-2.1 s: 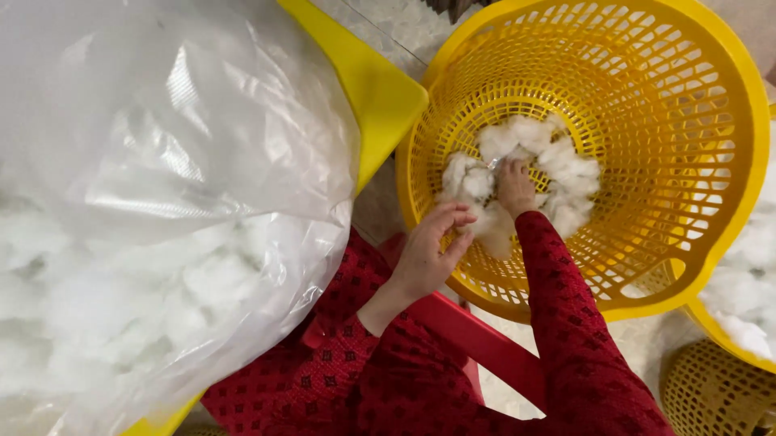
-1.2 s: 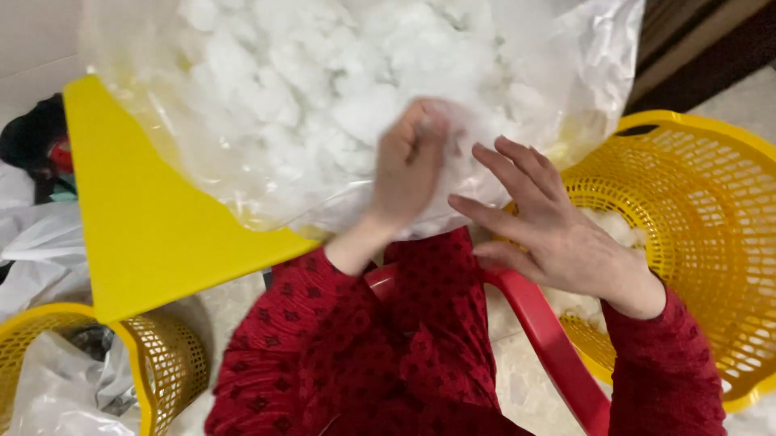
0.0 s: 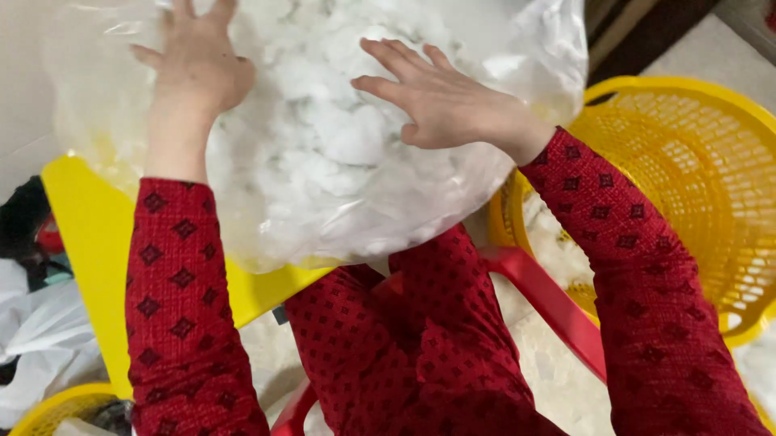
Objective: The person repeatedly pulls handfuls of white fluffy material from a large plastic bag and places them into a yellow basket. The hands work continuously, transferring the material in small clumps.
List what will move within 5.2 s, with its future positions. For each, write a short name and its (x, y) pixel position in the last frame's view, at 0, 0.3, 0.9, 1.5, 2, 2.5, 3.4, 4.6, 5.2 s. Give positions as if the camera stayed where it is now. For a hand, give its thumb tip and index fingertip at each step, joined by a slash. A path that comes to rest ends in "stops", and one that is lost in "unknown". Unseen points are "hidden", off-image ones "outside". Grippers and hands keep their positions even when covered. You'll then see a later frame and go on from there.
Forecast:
white fluff clump: hidden hidden (537, 218) (560, 183) (610, 196) (370, 152) hidden hidden hidden
left hand: (239, 63)/outside (459, 132)/(463, 103) (551, 224)/(563, 208) (541, 204)/(548, 182) (613, 216)/(595, 168) (365, 135)/(364, 109) (303, 115)/(273, 29) (297, 110)/(277, 16) (562, 218)/(576, 190)
right hand: (408, 133)/(357, 84) (522, 209)/(496, 173) (519, 215)/(528, 195) (579, 193)/(576, 190) (667, 159)/(664, 149) (390, 140)/(361, 53) (373, 58)/outside (384, 92)/(346, 16) (569, 210)/(558, 174)

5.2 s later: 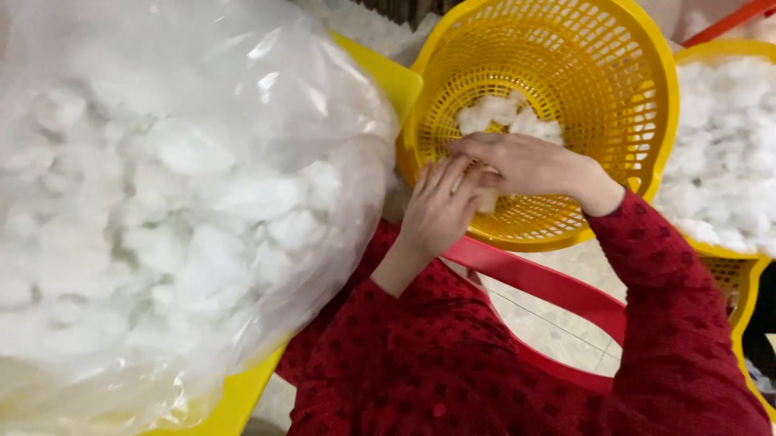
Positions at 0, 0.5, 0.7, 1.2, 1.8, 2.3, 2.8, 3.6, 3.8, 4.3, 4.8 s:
white fluff clump: hidden (451, 184) (449, 181) (477, 158) (386, 257) hidden hidden hidden hidden hidden hidden
left hand: (475, 199)/(474, 166) (447, 182)/(448, 160) (448, 181)/(448, 164) (456, 174)/(441, 146) (375, 306)/(358, 267) (69, 329)/outside (162, 202)/(160, 160) (117, 236)/(46, 178) (274, 227)/(240, 212) (522, 209)/(517, 151) (505, 205)/(494, 155)
right hand: (479, 183)/(453, 148) (455, 182)/(454, 154) (450, 189)/(451, 170) (486, 141)/(482, 132) (364, 271)/(373, 238) (141, 184)/(43, 136) (217, 145)/(168, 95) (228, 212)/(136, 163) (343, 262)/(281, 204) (523, 180)/(527, 126) (497, 207)/(498, 177)

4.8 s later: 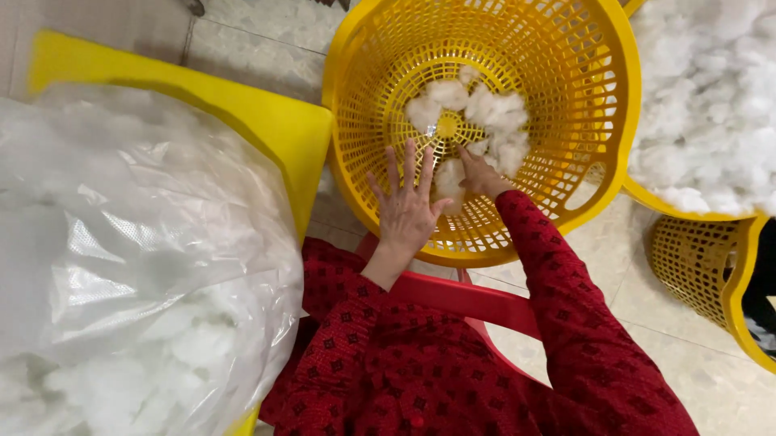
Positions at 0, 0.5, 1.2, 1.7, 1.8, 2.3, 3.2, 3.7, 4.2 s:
white fluff clump: (495, 111) (472, 96) (393, 149) hidden hidden outside hidden hidden hidden
left hand: (453, 200)/(429, 149) (442, 197)/(417, 154) (447, 183)/(395, 132) (253, 349)/(208, 359) (199, 390)/(167, 402) outside (80, 310)/outside (57, 349)/outside (165, 326)/(26, 305)
right hand: (463, 184)/(460, 151) (458, 117)/(454, 102) (517, 132)/(492, 114) (277, 416)/(221, 298) (228, 403)/(157, 312) (164, 395)/(77, 383) (90, 130)/(57, 107) (14, 223)/outside (157, 307)/(49, 270)

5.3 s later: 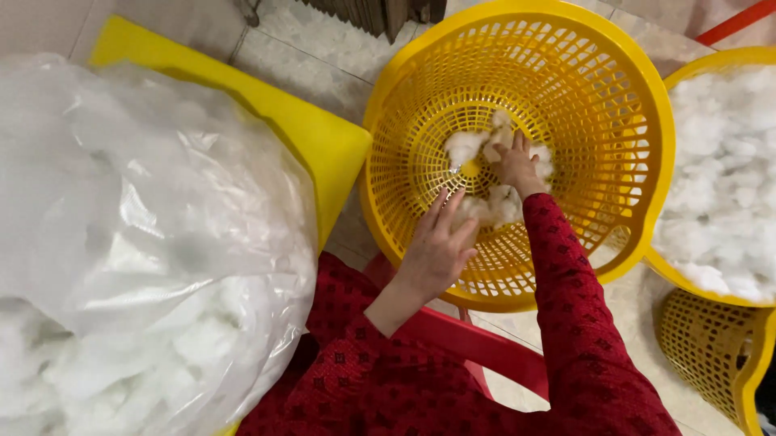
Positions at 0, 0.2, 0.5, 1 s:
white fluff clump: (524, 163) (522, 165) (521, 170) (395, 296)
left hand: (473, 252)/(472, 221) (468, 247)/(464, 219) (460, 233)/(454, 199) (389, 341)/(358, 304)
right hand: (491, 164)/(496, 140) (479, 166)/(493, 145) (504, 168)/(504, 153) (423, 298)/(403, 260)

